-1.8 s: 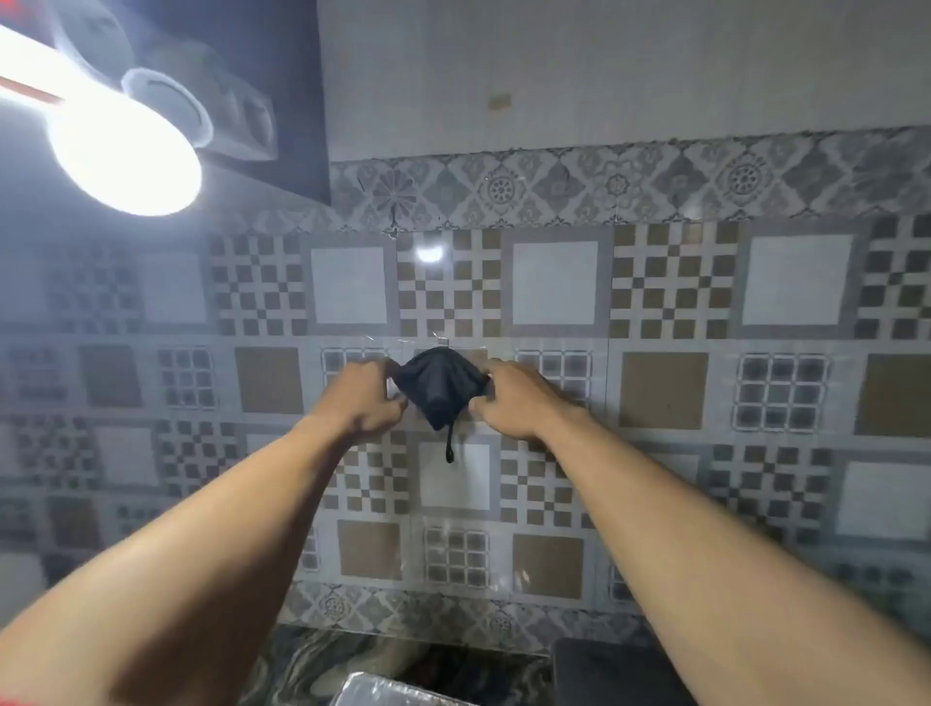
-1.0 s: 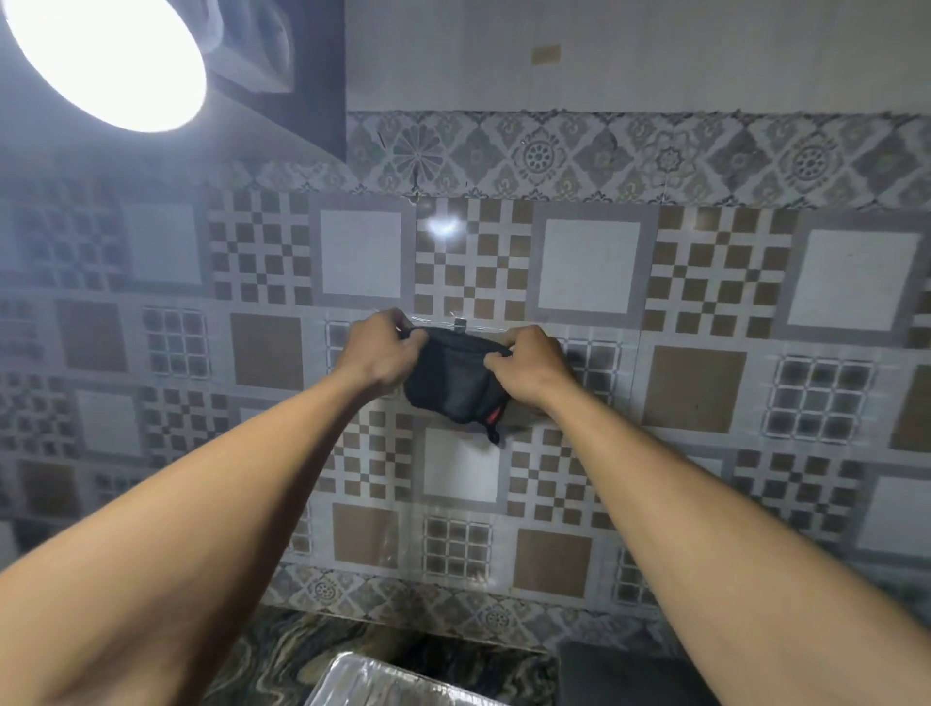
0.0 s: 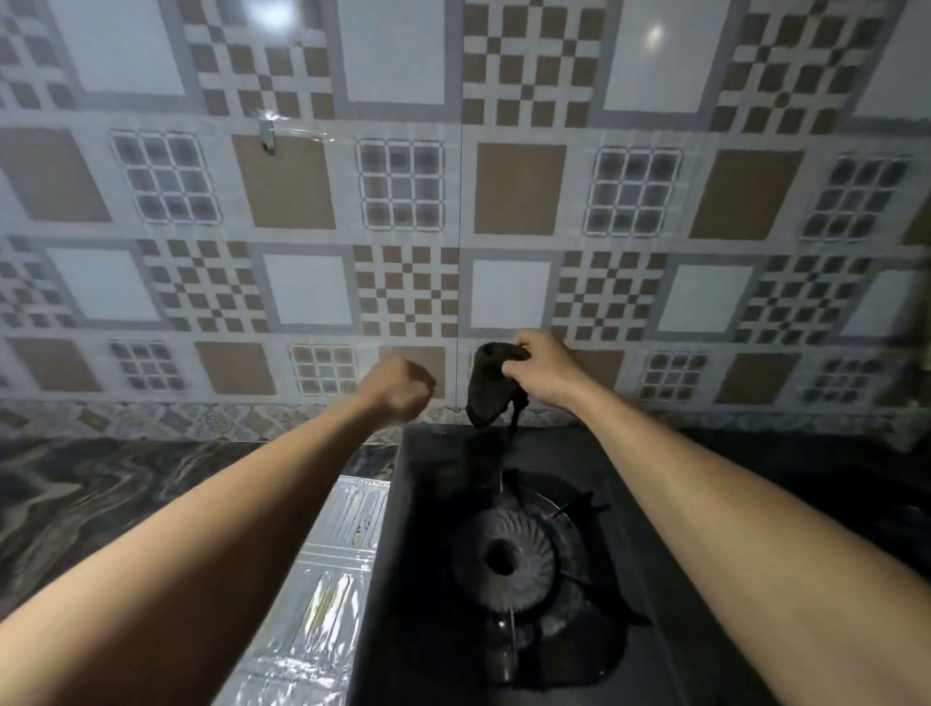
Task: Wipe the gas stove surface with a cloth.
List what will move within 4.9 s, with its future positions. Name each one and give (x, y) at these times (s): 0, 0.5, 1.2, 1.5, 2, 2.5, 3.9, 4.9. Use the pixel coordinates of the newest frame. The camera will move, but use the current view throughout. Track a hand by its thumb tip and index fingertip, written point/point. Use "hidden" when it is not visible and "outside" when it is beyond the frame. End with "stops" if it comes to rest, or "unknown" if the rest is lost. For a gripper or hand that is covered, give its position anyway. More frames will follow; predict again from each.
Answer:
black and red cloth: (493, 383) (477, 410) (446, 433) (497, 440) (513, 430) (546, 431) (629, 494) (803, 592)
left hand: (426, 388)/(435, 386) (419, 447)/(419, 411) (413, 450)/(409, 412) (415, 449)/(409, 412) (431, 451)/(409, 413) (527, 440)/(502, 406) (523, 448)/(509, 448) (547, 454)/(526, 443)
right hand: (506, 366)/(505, 365) (480, 422)/(480, 395) (481, 442)/(438, 433) (534, 453)/(486, 441) (527, 449)/(504, 420) (561, 448)/(547, 420) (633, 521)/(621, 480) (814, 625)/(799, 575)

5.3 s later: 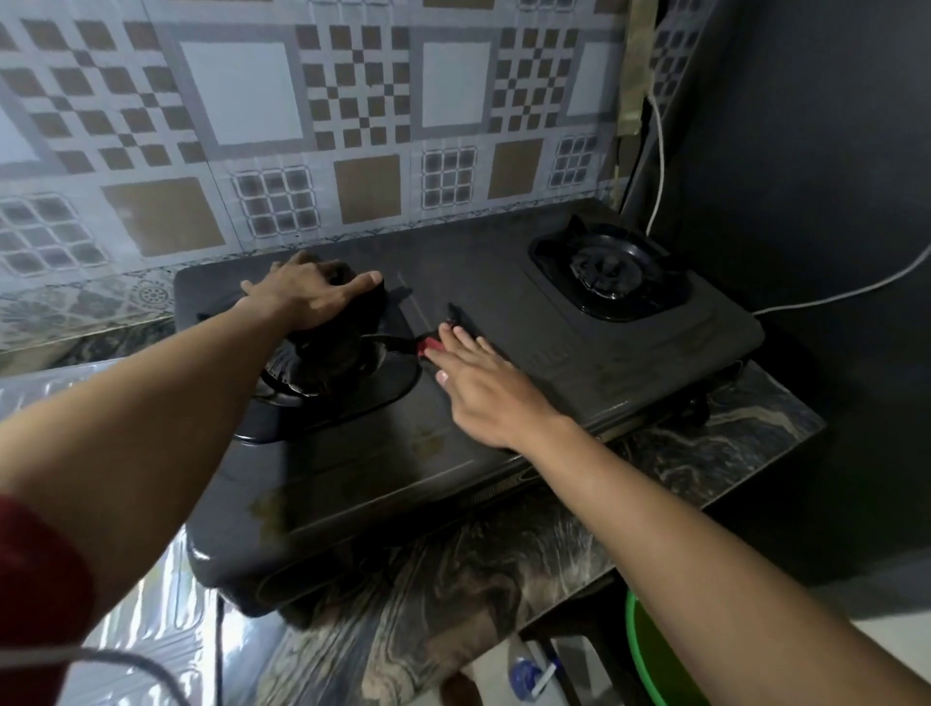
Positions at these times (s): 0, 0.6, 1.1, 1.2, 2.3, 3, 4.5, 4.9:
black and red cloth: (442, 341) (551, 312) (491, 369) (525, 351) (702, 306) (711, 271) (578, 206) (538, 208)
left hand: (381, 274)/(349, 275) (378, 274)/(343, 272) (415, 261)/(381, 237) (459, 268)/(437, 241) (531, 315)/(504, 273) (543, 302)/(506, 262) (539, 293)/(511, 249) (482, 280)/(443, 248)
right hand: (445, 368)/(429, 335) (559, 327)/(552, 300) (496, 402)/(484, 359) (525, 380)/(518, 341) (701, 323)/(702, 301) (714, 252)/(693, 256) (582, 196)/(568, 195) (542, 204)/(530, 200)

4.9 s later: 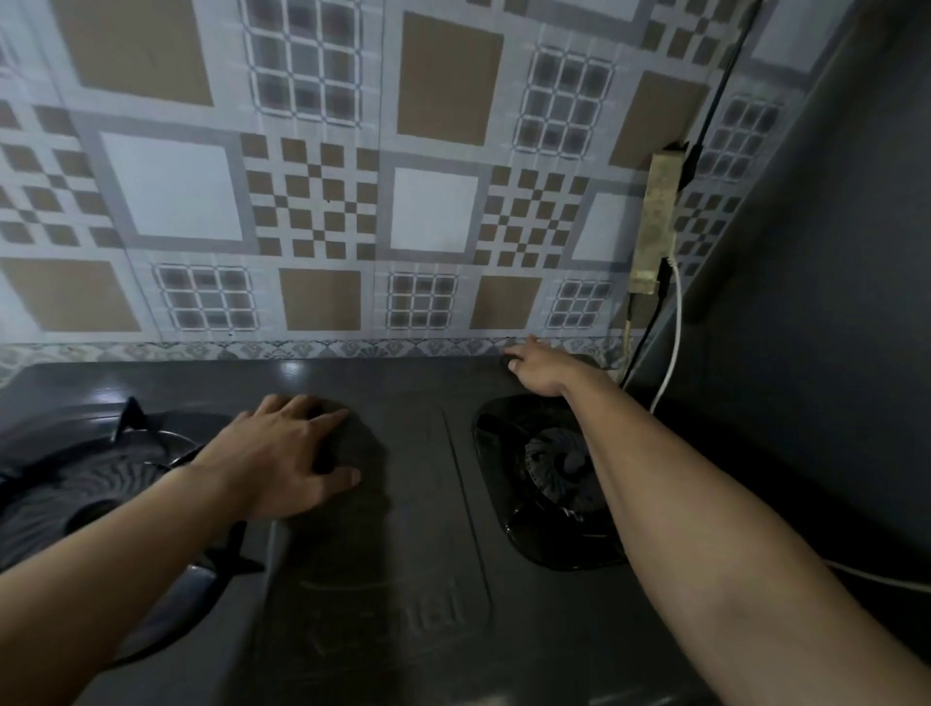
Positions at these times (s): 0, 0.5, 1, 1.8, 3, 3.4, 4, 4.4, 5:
black and red cloth: (512, 360) (501, 354) (468, 376) (395, 424) (193, 702) outside (192, 685) (147, 701) outside
left hand: (366, 470)/(353, 401) (366, 472)/(353, 402) (345, 469)/(346, 401) (330, 472)/(330, 407) (212, 551)/(252, 493) (159, 576)/(208, 500) outside outside outside

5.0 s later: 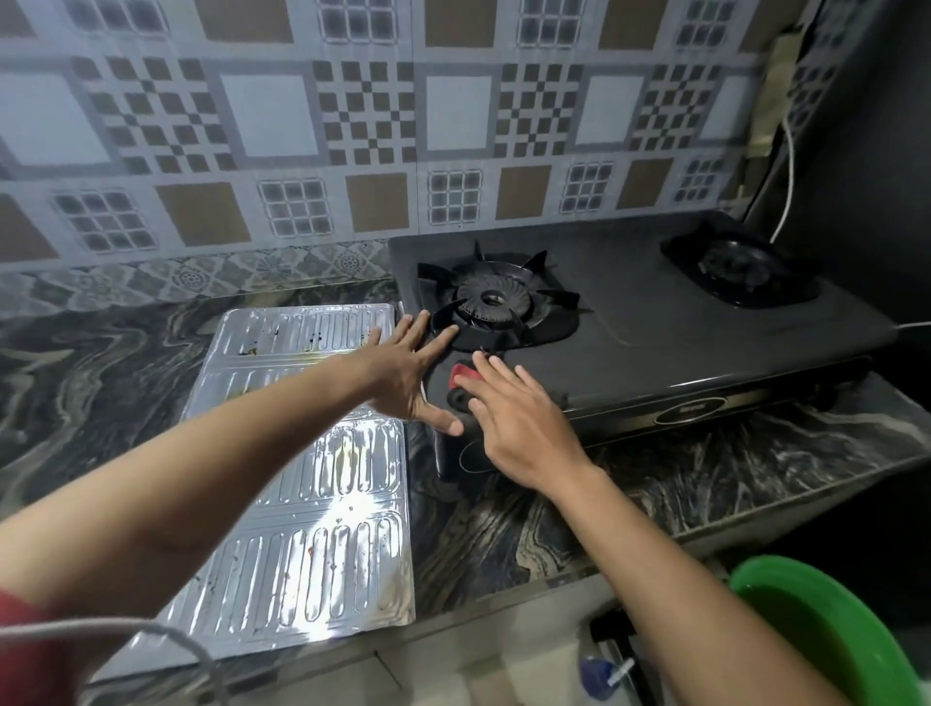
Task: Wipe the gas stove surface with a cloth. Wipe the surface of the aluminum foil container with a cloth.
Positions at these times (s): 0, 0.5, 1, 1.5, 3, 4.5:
black and red cloth: (467, 384) (557, 366) (427, 375) (409, 357) (349, 301) (309, 341)
left hand: (460, 432)/(456, 324) (456, 430)/(448, 322) (365, 397)/(368, 339) (371, 306)/(362, 312) (326, 331)/(317, 305) (280, 341)/(279, 331)
right hand: (478, 396)/(459, 367) (566, 374)/(551, 352) (439, 380)/(405, 357) (421, 328)/(392, 309) (350, 260)/(341, 246) (328, 306)/(332, 305)

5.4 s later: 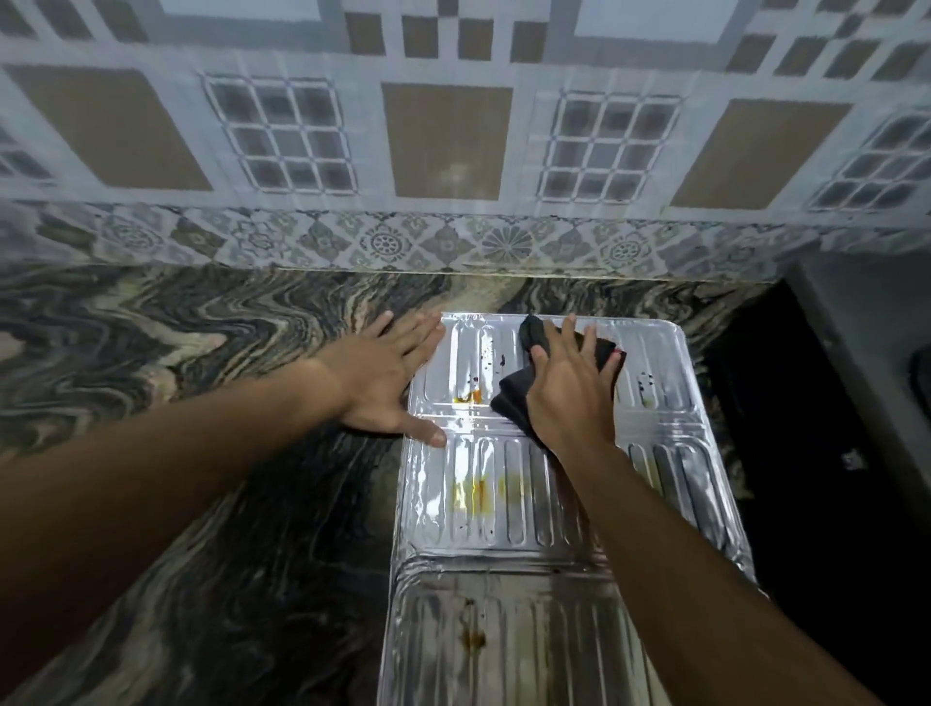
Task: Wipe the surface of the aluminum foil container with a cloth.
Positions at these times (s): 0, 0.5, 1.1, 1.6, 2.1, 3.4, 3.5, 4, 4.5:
black and red cloth: (545, 376) (475, 401) (549, 356) (630, 380) (637, 401) (478, 480) (464, 503) (620, 550) (627, 552)
left hand: (446, 439)/(445, 320) (447, 440)/(442, 320) (448, 441)/(443, 318) (449, 442)/(443, 321) (456, 476)/(448, 346) (411, 581)/(423, 387) (411, 579)/(423, 387) (412, 582)/(425, 388) (421, 569)/(434, 444)
right hand: (541, 347)/(551, 318) (445, 408)/(445, 364) (518, 340)/(531, 301) (609, 361)/(642, 338) (603, 393)/(627, 352) (449, 496)/(433, 444) (443, 526)/(419, 476) (591, 553)/(593, 488) (597, 547)/(597, 486)

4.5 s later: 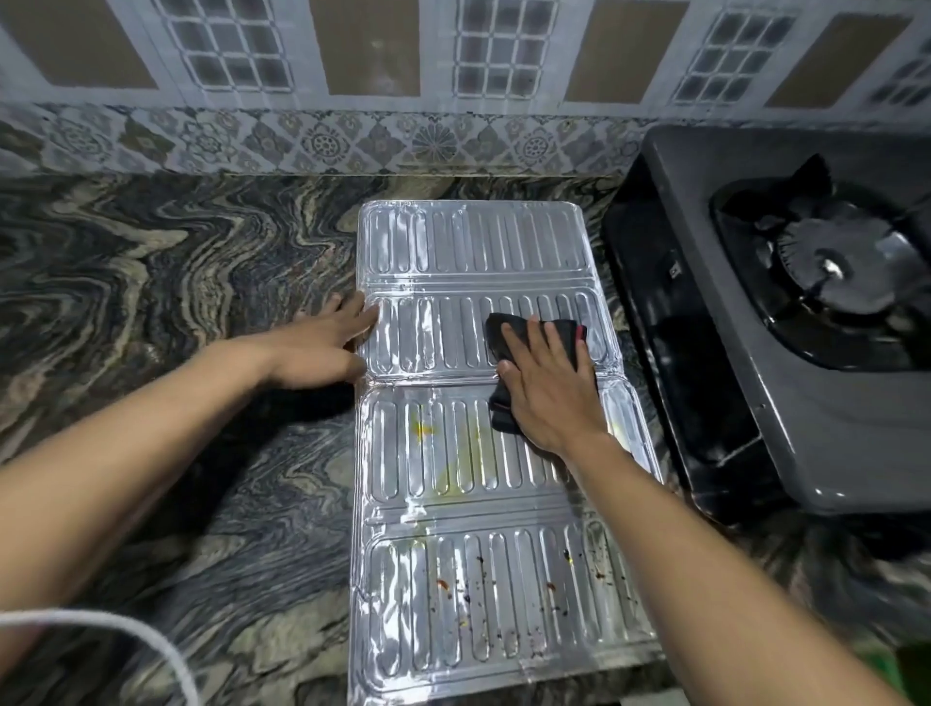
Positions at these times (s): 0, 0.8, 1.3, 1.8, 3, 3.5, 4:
black and red cloth: (532, 364) (586, 395) (586, 466) (571, 426) (599, 446) (612, 524) (565, 526)
left hand: (374, 378)/(381, 300) (384, 431)/(387, 314) (384, 431)/(385, 319) (366, 492)/(375, 357) (384, 512)/(399, 395) (370, 609)/(388, 429) (353, 609)/(385, 429)
right hand: (509, 360)/(511, 322) (559, 396)/(574, 352) (553, 469)/(567, 419) (537, 423)/(548, 378) (573, 445)/(582, 398) (580, 528)/(597, 471) (524, 526)/(539, 467)

